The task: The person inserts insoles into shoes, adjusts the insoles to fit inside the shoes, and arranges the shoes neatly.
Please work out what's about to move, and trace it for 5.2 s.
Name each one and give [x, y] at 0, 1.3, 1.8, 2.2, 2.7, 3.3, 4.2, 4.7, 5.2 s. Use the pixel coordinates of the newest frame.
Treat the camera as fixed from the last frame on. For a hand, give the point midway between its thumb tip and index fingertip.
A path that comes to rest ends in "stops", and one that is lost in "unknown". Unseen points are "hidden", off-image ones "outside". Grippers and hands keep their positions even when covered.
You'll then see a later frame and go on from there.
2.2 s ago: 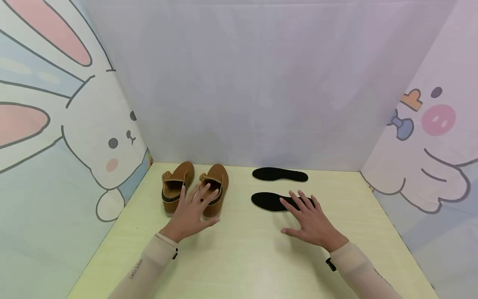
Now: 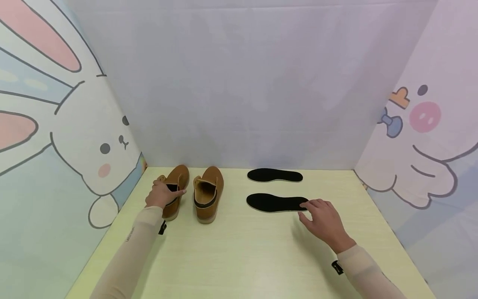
brown leather shoe: [174, 191] [171, 175] [181, 156] [202, 153] [237, 176] [254, 207] [254, 229] [250, 230] [247, 231]
left hand: [168, 191] [162, 176] [168, 160] [189, 159] [221, 180] [240, 209] [243, 229] [234, 232] [219, 243]
right hand: [302, 213] [301, 213] [302, 213] [306, 214] [310, 215] [312, 216] [284, 227] [270, 233] [268, 230]

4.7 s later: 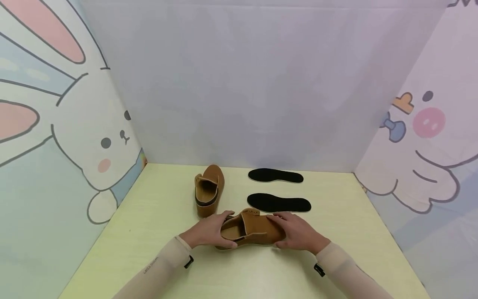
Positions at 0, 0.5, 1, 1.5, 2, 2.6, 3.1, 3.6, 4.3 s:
brown leather shoe: [252, 230] [248, 231] [242, 232] [232, 235] [230, 235] [238, 235] [249, 229] [252, 223] [254, 224]
left hand: [235, 231] [220, 243] [215, 249] [208, 256] [212, 258] [226, 251] [239, 244] [244, 242] [254, 218]
right hand: [271, 233] [269, 231] [260, 222] [244, 220] [244, 218] [258, 226] [265, 230] [268, 225] [267, 215]

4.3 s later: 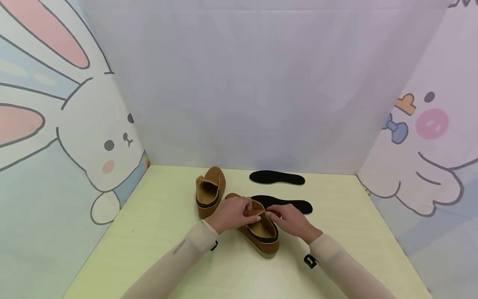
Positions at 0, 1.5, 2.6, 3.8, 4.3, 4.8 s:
black insole: [282, 203] [282, 203] [282, 203] [278, 205] [283, 203] [290, 193]
right hand: [267, 216] [263, 213] [265, 221] [279, 210] [283, 208] [292, 199]

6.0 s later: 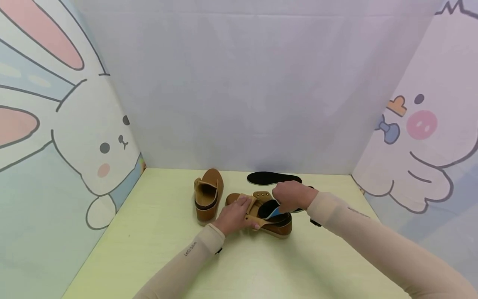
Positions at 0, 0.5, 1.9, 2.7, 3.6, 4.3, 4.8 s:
black insole: [284, 206] [272, 210] [260, 214] [258, 214] stops
right hand: [285, 211] [275, 212] [261, 213] [258, 213] [254, 213] [251, 214] [262, 218]

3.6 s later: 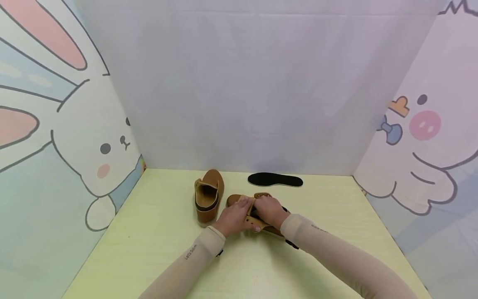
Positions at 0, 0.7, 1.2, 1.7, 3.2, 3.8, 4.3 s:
right hand: [255, 214] [252, 215] [263, 219] [265, 223] [279, 230] stops

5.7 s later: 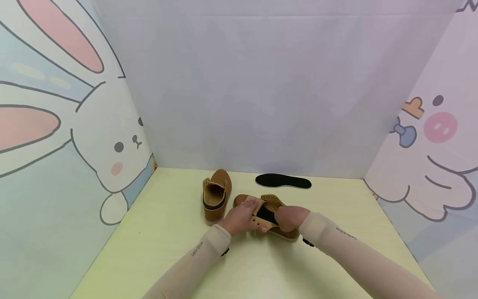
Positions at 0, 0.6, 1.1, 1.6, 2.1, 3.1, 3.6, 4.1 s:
black insole: [267, 214] [267, 214] [266, 214] [267, 214] [270, 216] [277, 219] stops

